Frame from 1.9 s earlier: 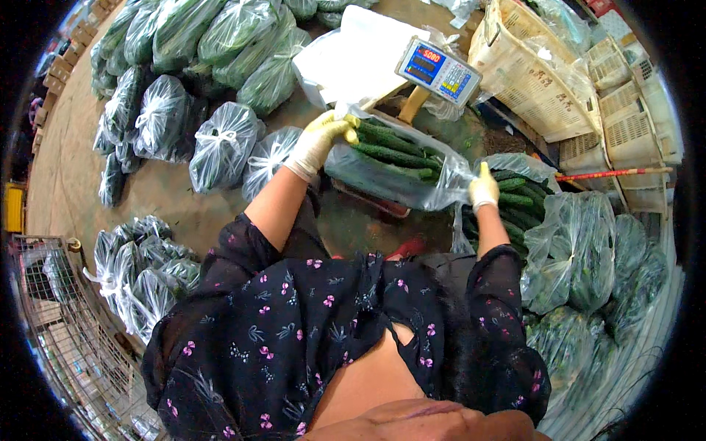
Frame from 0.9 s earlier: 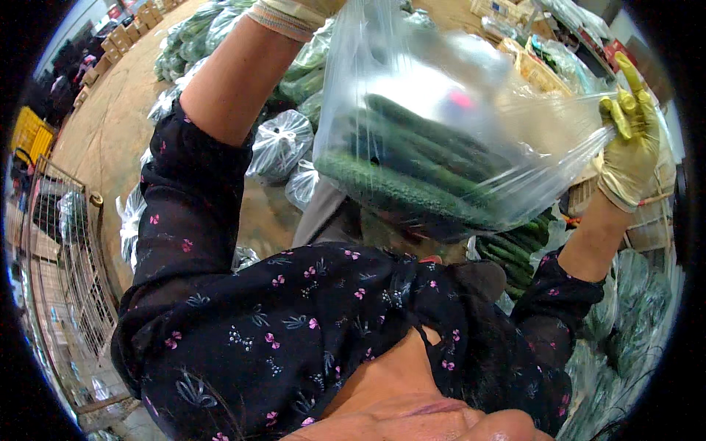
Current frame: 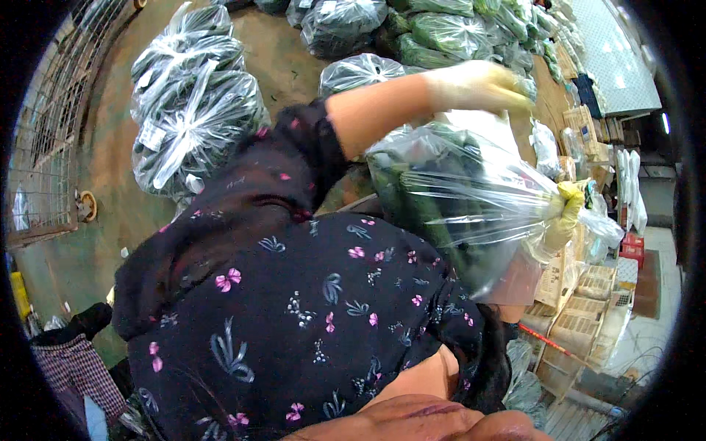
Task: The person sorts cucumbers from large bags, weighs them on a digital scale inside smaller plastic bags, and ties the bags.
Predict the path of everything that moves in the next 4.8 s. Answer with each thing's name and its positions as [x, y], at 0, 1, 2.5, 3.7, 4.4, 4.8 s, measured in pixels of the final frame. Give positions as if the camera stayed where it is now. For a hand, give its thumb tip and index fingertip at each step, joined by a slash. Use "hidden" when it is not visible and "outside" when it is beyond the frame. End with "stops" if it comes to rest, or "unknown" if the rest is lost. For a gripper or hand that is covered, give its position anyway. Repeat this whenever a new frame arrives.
clear plastic bag of cucumbers: [458, 201] [499, 220] [460, 190] [469, 185] stops
left hand: [503, 100]/[494, 99] [473, 153]/[495, 159] [440, 127]/[450, 141] [400, 128]/[412, 135] [415, 179]/[409, 150] [412, 179]/[404, 158]
right hand: [562, 173]/[550, 167] [540, 249]/[526, 249] [575, 158]/[559, 150] [588, 172]/[576, 157] [587, 194]/[574, 180] [583, 193]/[573, 177]

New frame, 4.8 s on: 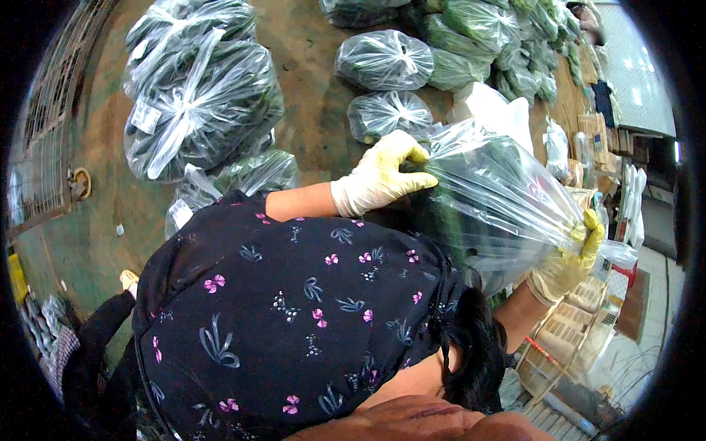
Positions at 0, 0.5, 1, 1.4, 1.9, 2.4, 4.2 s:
clear plastic bag of cucumbers: [485, 204] [482, 236] [494, 240] [485, 265] [493, 263] [480, 247] [445, 212]
left hand: [428, 184]/[423, 160] [564, 254]/[587, 224] [600, 164]/[584, 182] [551, 274]/[562, 270] [591, 276]/[558, 284] [566, 268]/[571, 275] [520, 214]/[534, 230]
right hand: [595, 234]/[588, 215] [595, 231]/[596, 218] [593, 351]/[601, 331] [557, 302]/[563, 293] [566, 296]/[580, 279] [586, 248]/[584, 229] [558, 218]/[555, 210]

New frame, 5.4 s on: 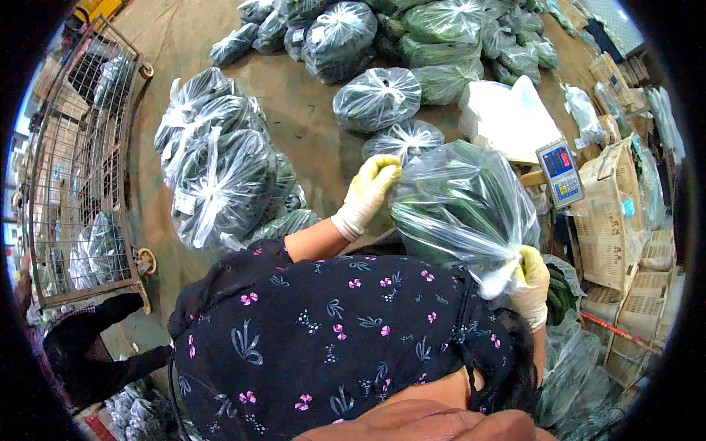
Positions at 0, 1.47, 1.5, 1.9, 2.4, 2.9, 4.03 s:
clear plastic bag of cucumbers: [461, 209] outside outside [311, 386] [344, 391] hidden hidden
left hand: [408, 173]/[412, 168] [575, 252]/[557, 257] [571, 244]/[553, 250] [564, 263]/[547, 268] [533, 266]/[520, 272] [489, 195]/[486, 207] [507, 109]/[505, 101]
right hand: [512, 259]/[514, 249] outside outside [305, 396]/[303, 400] [387, 414]/[381, 412] [502, 359]/[505, 355] [489, 265]/[486, 263]

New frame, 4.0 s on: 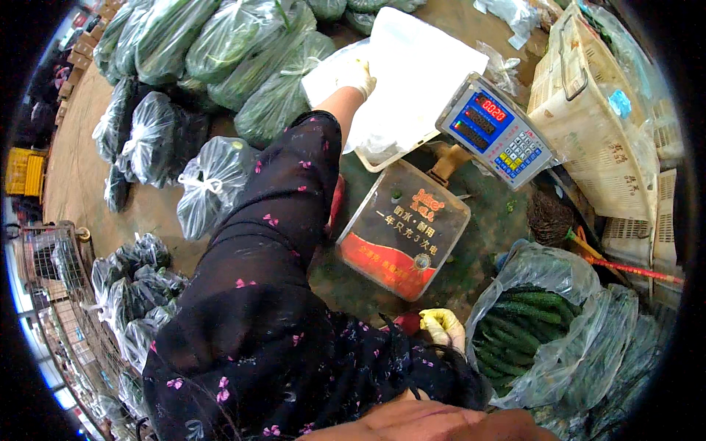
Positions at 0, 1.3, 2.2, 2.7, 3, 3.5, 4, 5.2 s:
thin translucent plastic bag: [359, 94] [344, 85] [405, 374] [438, 378] [430, 411] [430, 386] [392, 357] [395, 287]
pair of cucumbers: [460, 394] [460, 394] [460, 394] [460, 394] [460, 394] [460, 394] [457, 389] [404, 277]
left hand: [372, 76]/[366, 65] [353, 48]/[346, 52] [379, 390]/[386, 376] [253, 299]/[266, 301] [450, 408]/[496, 401] [358, 421]/[369, 385] [382, 350]/[394, 314] [344, 245]/[354, 245]
right hand: [428, 320]/[426, 314] [450, 265]/[443, 261] [353, 383]/[364, 371] [490, 382]/[500, 384] [478, 393]/[486, 383] [473, 401]/[480, 399] [440, 393]/[443, 393] [421, 302]/[444, 271]

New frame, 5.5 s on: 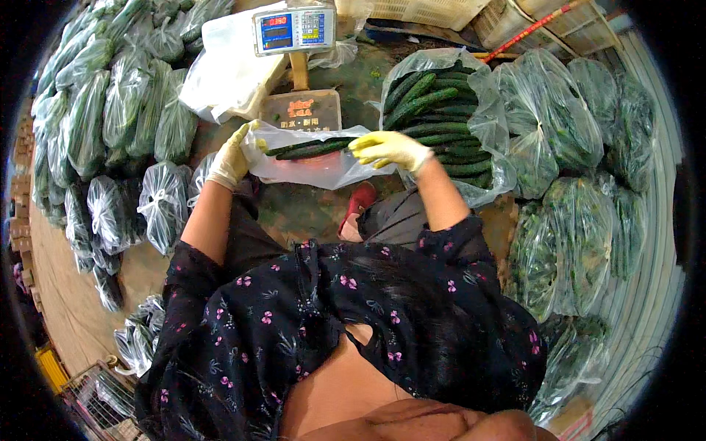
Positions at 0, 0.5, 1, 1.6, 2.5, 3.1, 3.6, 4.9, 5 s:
thin translucent plastic bag: [314, 158] [324, 146] [326, 134] [315, 132] [314, 151] stops
green cucumber: hidden [433, 119] [450, 95] [335, 124] [306, 141] stops
green cucumber: hidden hidden hidden hidden [440, 88] [515, 165] [480, 250] stops
green cucumber: hidden hidden hidden hidden hidden hidden hidden [506, 239] [491, 260]
left hand: [245, 125]/[260, 124] [247, 115]/[266, 116] [252, 109]/[273, 111] [253, 116]/[269, 111] [256, 115]/[271, 124] [252, 107]/[269, 113] [249, 114]/[265, 121] [243, 108]/[260, 114] [249, 104]/[266, 111]
right hand: [363, 153]/[355, 148] [403, 107]/[408, 116] [454, 99]/[451, 85] [328, 146]/[320, 131] [425, 86]/[439, 93] [531, 154]/[524, 147] [511, 232]/[515, 232] [495, 244]/[492, 243] [484, 256]/[488, 258]

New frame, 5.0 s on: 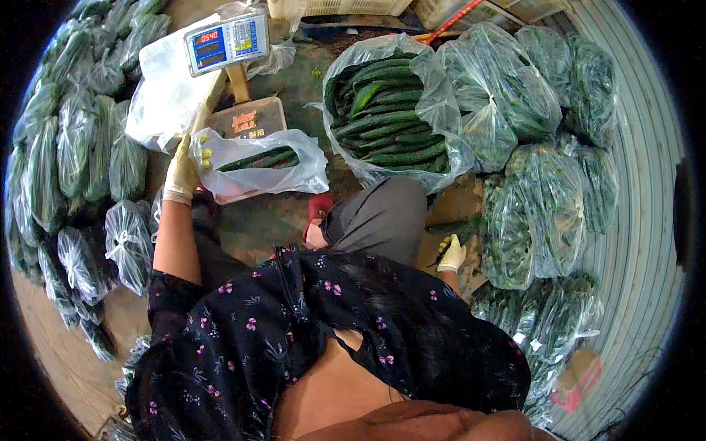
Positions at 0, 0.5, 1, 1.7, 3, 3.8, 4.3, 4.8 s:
green cucumber: hidden [397, 109] [396, 108] [478, 226] hidden hidden hidden hidden
long curved cucumber: hidden hidden hidden hidden hidden [390, 78] [415, 121] [330, 122]
left hand: [188, 133]/[206, 137] [190, 133]/[209, 134] [187, 138]/[206, 140] [186, 134]/[204, 137] [185, 137]/[204, 137] [187, 141]/[205, 141] [187, 135]/[205, 135] [191, 149]/[197, 131]
right hand: [453, 233]/[458, 235] [414, 134]/[416, 131] [414, 114]/[413, 99] [461, 230]/[464, 230] [409, 103]/[405, 111] [414, 83]/[405, 102] [423, 137]/[398, 118] [350, 147]/[324, 138]

